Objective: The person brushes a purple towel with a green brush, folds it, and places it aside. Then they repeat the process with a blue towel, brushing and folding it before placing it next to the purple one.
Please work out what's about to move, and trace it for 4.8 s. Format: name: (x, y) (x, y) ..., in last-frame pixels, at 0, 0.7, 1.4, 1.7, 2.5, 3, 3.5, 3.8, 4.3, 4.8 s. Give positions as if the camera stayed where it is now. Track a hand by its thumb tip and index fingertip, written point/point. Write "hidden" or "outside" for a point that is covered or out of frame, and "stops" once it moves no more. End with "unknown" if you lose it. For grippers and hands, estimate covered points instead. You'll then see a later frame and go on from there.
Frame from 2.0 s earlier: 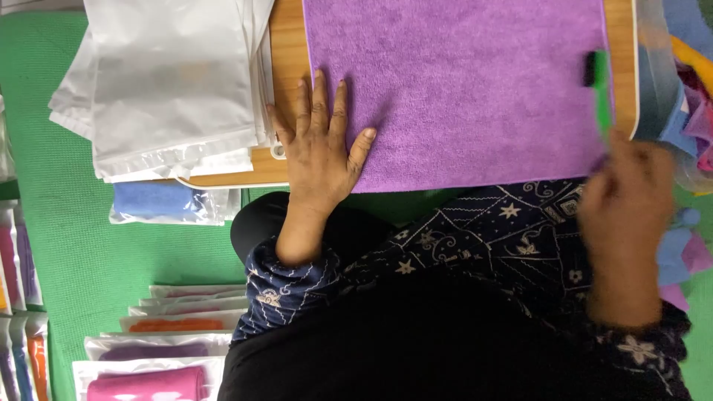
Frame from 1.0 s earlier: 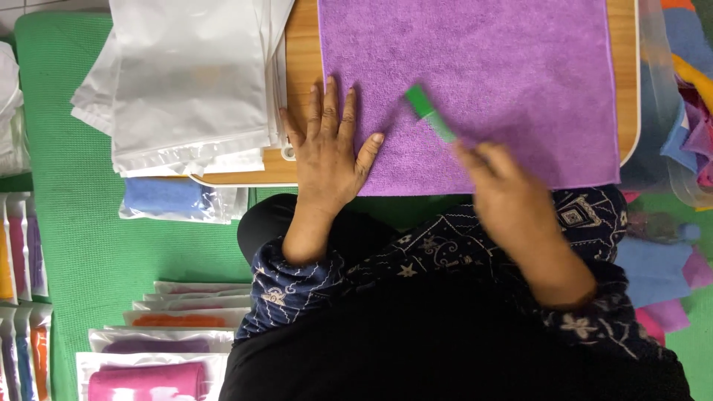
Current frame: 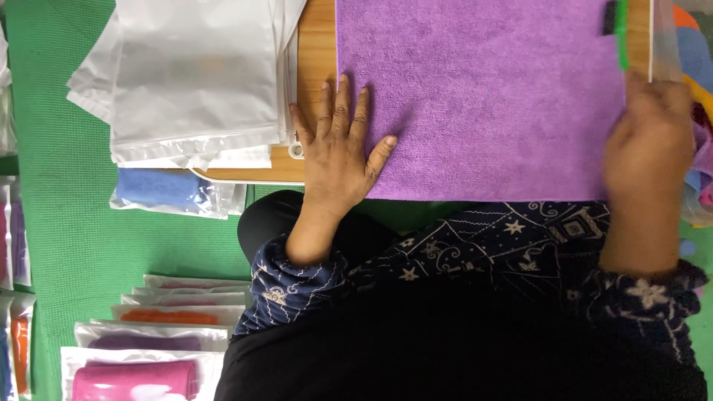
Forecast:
green brush: (624, 61) (516, 49) (435, 71) outside outside (498, 103) (486, 159) (638, 145) (655, 111) (638, 89)
left hand: (396, 141)/(369, 83) (394, 143)/(366, 84) (393, 144)/(363, 84) (394, 143)/(363, 83) (393, 143)/(363, 84) (393, 141)/(365, 84) (397, 139)/(369, 84) (398, 140)/(370, 85) (399, 140)/(371, 85) (391, 169)/(385, 136)
right hand: (638, 106)/(629, 69) (558, 95)/(521, 53) (485, 90)/(447, 72) outside (555, 40)/(512, 1) (512, 114)/(521, 128) (516, 201)/(498, 173) (653, 199)/(648, 153) (660, 153)/(670, 113) (634, 123)/(652, 89)

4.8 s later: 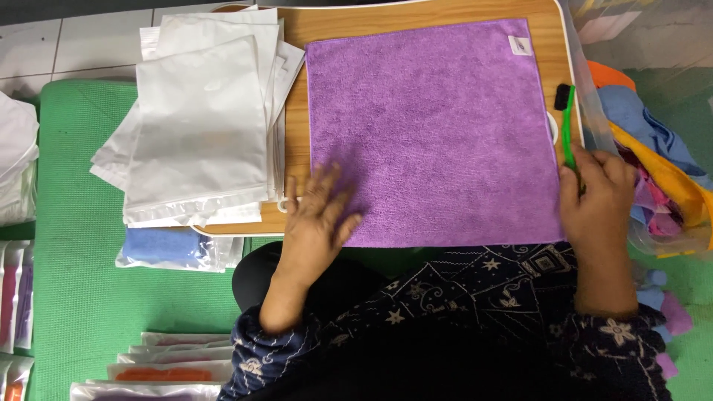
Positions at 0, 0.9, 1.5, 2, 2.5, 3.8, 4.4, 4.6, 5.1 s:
purple towel: (430, 134) (429, 137) (439, 126) (430, 106) (425, 106) (432, 115) stops
green brush: (568, 143) (565, 143) (565, 143) (565, 143) (565, 143) (565, 143) (566, 135) (574, 137) (458, 171)
left hand: (364, 220)/(358, 193) (337, 231)/(350, 219) (318, 161)/(312, 159) (314, 79)/(316, 77) (305, 74)/(312, 73) (344, 131)/(344, 109) (390, 162)/(375, 124) (390, 163)/(375, 125) (400, 184)/(366, 129)
right hand: (567, 171)/(575, 143) (549, 231)/(526, 207) (599, 112)/(595, 95) (514, 49)/(504, 41) (523, 55)/(516, 42) (517, 8)/outside (549, 151)/(573, 143) (578, 157)/(580, 135) (478, 197)/(469, 176)

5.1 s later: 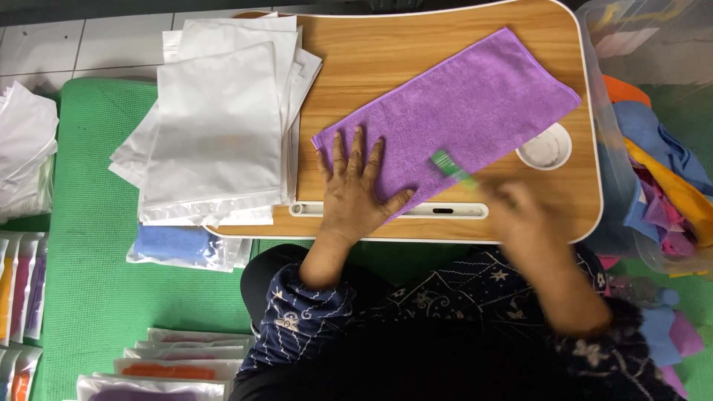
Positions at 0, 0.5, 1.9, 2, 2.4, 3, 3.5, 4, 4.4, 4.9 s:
purple towel: (448, 123) (448, 123) (448, 123) (448, 123) (448, 123) (441, 123) (440, 133) (429, 69) (443, 122) (443, 119)
green brush: (471, 182) (439, 181) (438, 132) (511, 87) (406, 142) (488, 48) (465, 47) (497, 69) (527, 91) (575, 101)
left hand: (413, 193)/(381, 138) (413, 196)/(372, 134) (413, 194)/(360, 134) (412, 191)/(362, 133) (411, 189)/(364, 132) (344, 131)/(342, 112) (332, 133)/(337, 132) (358, 175)/(364, 159) (413, 206)/(398, 183) (415, 194)/(388, 146)
right hand: (490, 209)/(482, 188) (466, 209)/(449, 185) (464, 163)/(443, 134) (518, 85)/(525, 109) (450, 162)/(416, 138) (513, 58)/(496, 39) (488, 59)/(483, 45) unknown

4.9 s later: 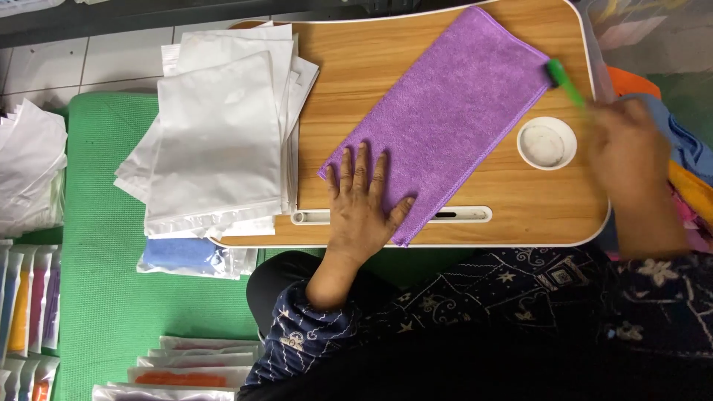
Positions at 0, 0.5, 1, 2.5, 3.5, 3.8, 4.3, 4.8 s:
purple towel: (440, 123) (440, 123) (440, 123) (424, 147) (435, 130) stops
green brush: (577, 98) (486, 112) (416, 116) (546, 139) stops
left hand: (414, 199)/(385, 151) (414, 200)/(379, 149) (414, 203)/(379, 150) (403, 223)/(402, 192) (379, 168)/(389, 160) (384, 171)/(390, 142) (395, 162)/(393, 138) (419, 160)/(420, 128)
right hand: (595, 130)/(577, 106) (525, 145)/(494, 113) (455, 148)/(429, 121) (428, 257)/(429, 254) (490, 168)/(493, 151) (484, 164)/(480, 146) (468, 166)/(472, 134) (432, 180)/(438, 140)

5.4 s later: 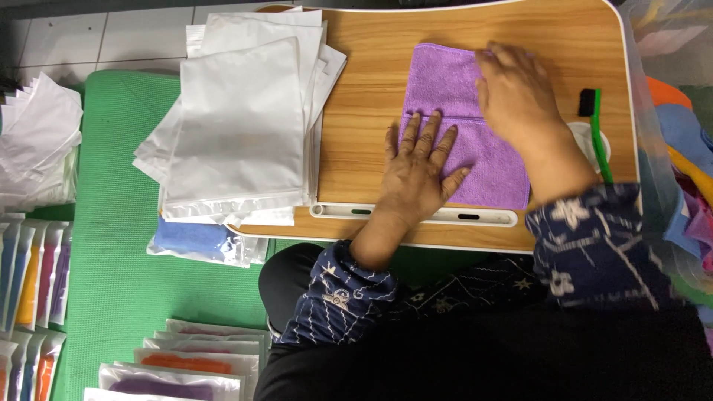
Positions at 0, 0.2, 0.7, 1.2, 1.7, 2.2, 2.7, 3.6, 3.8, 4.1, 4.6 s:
purple towel: (468, 125) (466, 125) (468, 126) (473, 128) (472, 124) (471, 126) (471, 124) (472, 156) (469, 156) stops
left hand: (468, 171)/(455, 130) (468, 171)/(454, 129) (443, 153)/(433, 119) (411, 148)/(424, 129) (422, 149)/(419, 112) (459, 167)/(446, 127) (459, 165)/(446, 125) (420, 129)/(427, 117) (414, 129)/(422, 108) (410, 131)/(418, 102) (407, 125)/(407, 96)
right hand: (479, 83)/(477, 53) (475, 67)/(480, 38) (478, 97)/(483, 79) (497, 130)/(497, 125) (459, 145)/(456, 110) (481, 92)/(471, 66) (484, 79)/(484, 59) (534, 152)/(521, 141) (530, 152)/(515, 148) (526, 161)/(509, 156) (523, 148)/(531, 100)

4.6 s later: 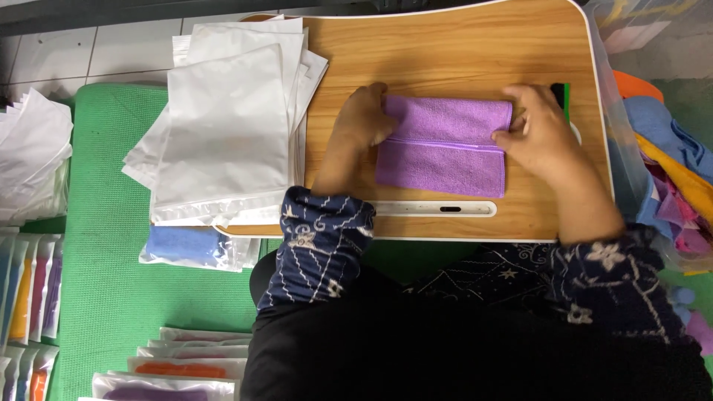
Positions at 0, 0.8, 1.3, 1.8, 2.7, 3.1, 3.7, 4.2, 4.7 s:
purple towel: (443, 146) (451, 148) (445, 155) (445, 159) (488, 106) (536, 75) (546, 59) stops
green brush: (566, 109) (566, 109) (566, 109) (566, 109) (589, 135) (637, 109) (585, 47) (581, 58) (575, 66)
left hand: (387, 123)/(387, 96) (382, 159)/(395, 136) (389, 165)/(385, 142) (391, 173)/(386, 134) (483, 139)/(486, 83) (547, 94)/(540, 44) (552, 83)/(544, 46) (560, 80)/(552, 49) (573, 72)/(579, 47)
right hand: (496, 139)/(501, 93) (498, 163)/(498, 140) (490, 168)/(501, 140) (489, 169)/(507, 134) (559, 152)/(578, 134) (611, 148)/(618, 116) (577, 78)/(575, 52) (587, 85)/(580, 61) (708, 173)/(710, 161)

